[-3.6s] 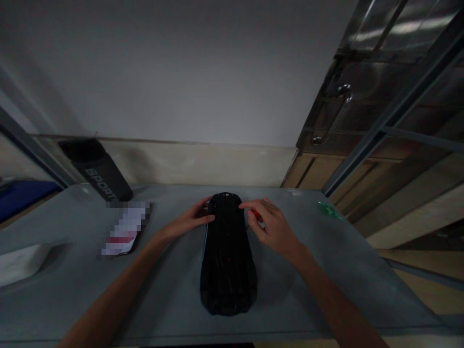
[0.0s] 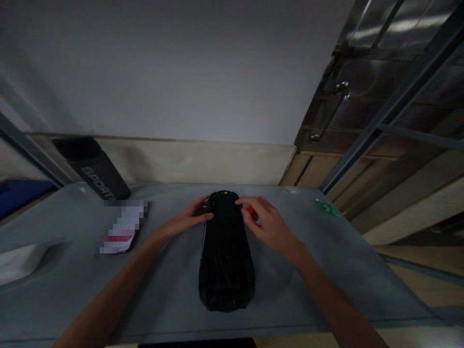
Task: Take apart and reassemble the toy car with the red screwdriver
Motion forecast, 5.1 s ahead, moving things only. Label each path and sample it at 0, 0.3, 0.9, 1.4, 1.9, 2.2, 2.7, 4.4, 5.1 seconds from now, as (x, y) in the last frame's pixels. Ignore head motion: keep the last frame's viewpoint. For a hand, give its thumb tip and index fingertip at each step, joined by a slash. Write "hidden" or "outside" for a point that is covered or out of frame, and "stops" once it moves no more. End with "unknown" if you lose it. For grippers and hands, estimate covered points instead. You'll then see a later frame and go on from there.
red screwdriver: (251, 210) (251, 210) (251, 211) (252, 210) (253, 209) (250, 208) (254, 210) (202, 211) (197, 211)
right hand: (243, 210)/(234, 206) (245, 212)/(233, 207) (242, 208)/(232, 202) (243, 207)/(235, 200) (245, 207)/(236, 202) (244, 211)/(234, 202) (246, 209)/(238, 205) (202, 217)/(200, 218) (195, 217)/(194, 214)

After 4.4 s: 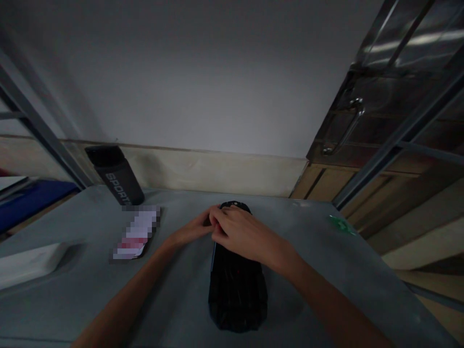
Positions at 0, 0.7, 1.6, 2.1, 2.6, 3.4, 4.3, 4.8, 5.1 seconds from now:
red screwdriver: (215, 221) (215, 219) hidden hidden hidden hidden (215, 222) (257, 217) (271, 235)
right hand: (214, 227)/(212, 228) (208, 227)/(206, 224) (208, 227)/(204, 223) (207, 225)/(205, 224) (208, 230)/(203, 227) (214, 228)/(207, 228) (225, 226)/(225, 241) (266, 204)/(263, 211) (265, 214)/(273, 226)

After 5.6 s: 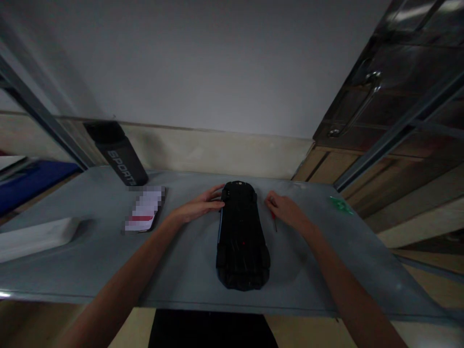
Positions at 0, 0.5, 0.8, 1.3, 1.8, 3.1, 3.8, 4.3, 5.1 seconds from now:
black toy car chassis: (241, 236) (241, 236) (241, 237) (241, 237) (242, 237) (292, 231) (285, 234) (284, 229) (283, 228)
left hand: (224, 205)/(228, 186) (222, 205)/(227, 185) (221, 206)/(229, 185) (224, 209)/(229, 186) (228, 210)/(232, 192) (230, 209)/(233, 195) (226, 207)/(231, 193) (227, 201)/(230, 189) (228, 202)/(228, 187)
right hand: (266, 202)/(266, 204) (251, 182)/(247, 182) (241, 179)/(238, 184) (245, 176)/(242, 182) (238, 182)/(234, 178) (299, 211)/(289, 208) (292, 221)/(283, 215) (282, 210)/(277, 214) (281, 210)/(278, 214)

